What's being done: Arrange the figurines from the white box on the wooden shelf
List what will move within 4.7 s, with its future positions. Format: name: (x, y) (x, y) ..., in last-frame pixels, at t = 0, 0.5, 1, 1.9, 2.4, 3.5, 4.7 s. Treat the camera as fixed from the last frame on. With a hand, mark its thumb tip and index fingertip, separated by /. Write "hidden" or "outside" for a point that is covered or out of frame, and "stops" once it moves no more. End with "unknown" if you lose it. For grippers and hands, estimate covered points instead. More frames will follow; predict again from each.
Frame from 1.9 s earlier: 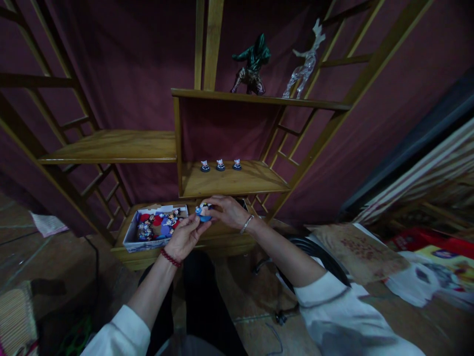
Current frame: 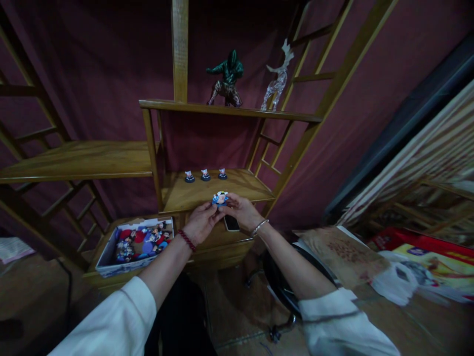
figurine with light blue base: (221, 199) (236, 187) (243, 182) (243, 173) hidden (238, 172) (239, 173)
left hand: (219, 205)/(221, 202) (234, 194)/(237, 191) (241, 197)/(243, 187) (244, 188)/(242, 179) stops
right hand: (220, 210)/(217, 200) (233, 198)/(233, 189) (239, 189)/(240, 183) (239, 179)/(242, 172) unknown

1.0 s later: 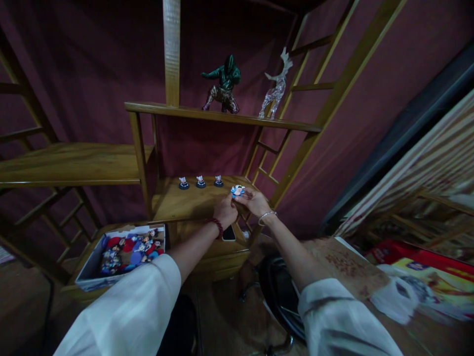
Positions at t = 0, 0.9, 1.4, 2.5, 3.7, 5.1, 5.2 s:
figurine with light blue base: (238, 191) (238, 181) hidden (234, 180) stops
left hand: (236, 206)/(238, 196) (239, 197)/(237, 187) (241, 194)/(234, 187) (241, 194)/(234, 187) (242, 194)/(235, 187) (241, 200)/(237, 192) (241, 201)/(237, 194)
right hand: (234, 198)/(235, 192) (234, 187)/(238, 180) unknown

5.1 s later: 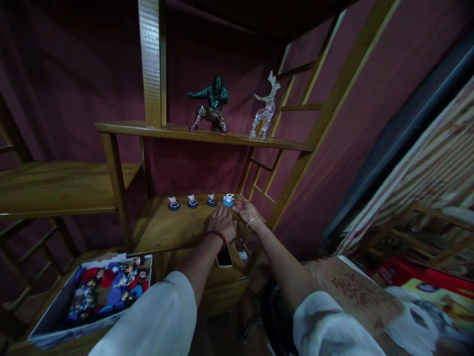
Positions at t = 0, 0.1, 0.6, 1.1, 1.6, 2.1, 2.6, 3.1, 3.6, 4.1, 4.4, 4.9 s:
left hand: (236, 222)/(231, 213) (236, 224)/(231, 215) (233, 233)/(231, 224) (219, 229)/(211, 217) (217, 221)/(210, 211) (218, 217)/(211, 207) (218, 217)/(210, 207) (217, 218)/(211, 207) (216, 220)/(210, 209) (201, 226)/(202, 220) (186, 220)/(181, 219) (175, 220)/(171, 210)

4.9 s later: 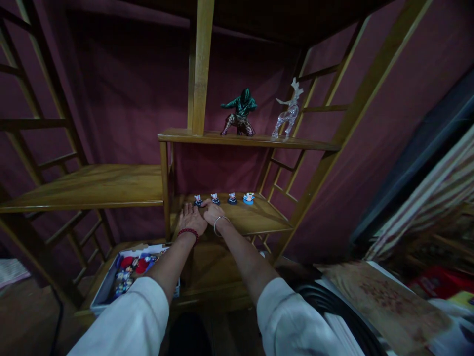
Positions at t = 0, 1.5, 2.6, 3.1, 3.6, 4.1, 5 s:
left hand: (202, 216)/(197, 208) (204, 220)/(206, 215) (219, 215)/(218, 211) (219, 215)/(218, 211) (218, 217)/(220, 214) (216, 231)/(217, 230) (167, 286)/(173, 278)
right hand: (206, 212)/(202, 206) (218, 211)/(221, 201) (222, 206)/(220, 202) (222, 207)/(220, 203) (223, 211)/(222, 205) (221, 224)/(217, 218) (174, 277)/(166, 277)

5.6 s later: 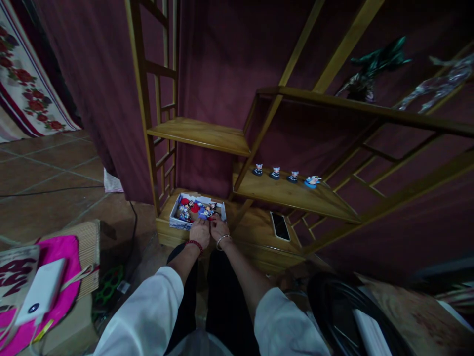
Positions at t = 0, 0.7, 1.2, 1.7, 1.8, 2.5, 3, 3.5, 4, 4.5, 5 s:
left hand: (207, 228)/(209, 226) (206, 230)/(205, 230) (207, 229)/(206, 230) (207, 228)/(206, 230) (206, 229)/(205, 230) (208, 229)/(205, 231) (205, 223)/(207, 227) (205, 219)/(206, 210) (203, 219)/(204, 216) (199, 221)/(203, 217) (200, 222)/(206, 221)

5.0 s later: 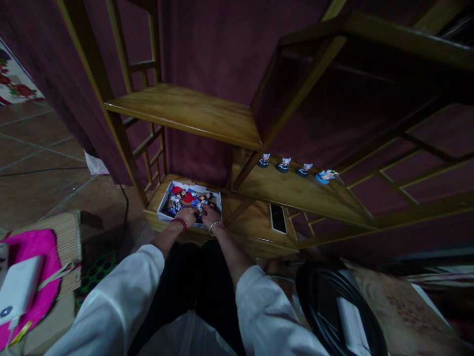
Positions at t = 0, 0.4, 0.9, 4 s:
right hand: (204, 212)/(202, 206) (204, 207)/(206, 208) (206, 210)/(209, 201) (204, 214)/(205, 208)

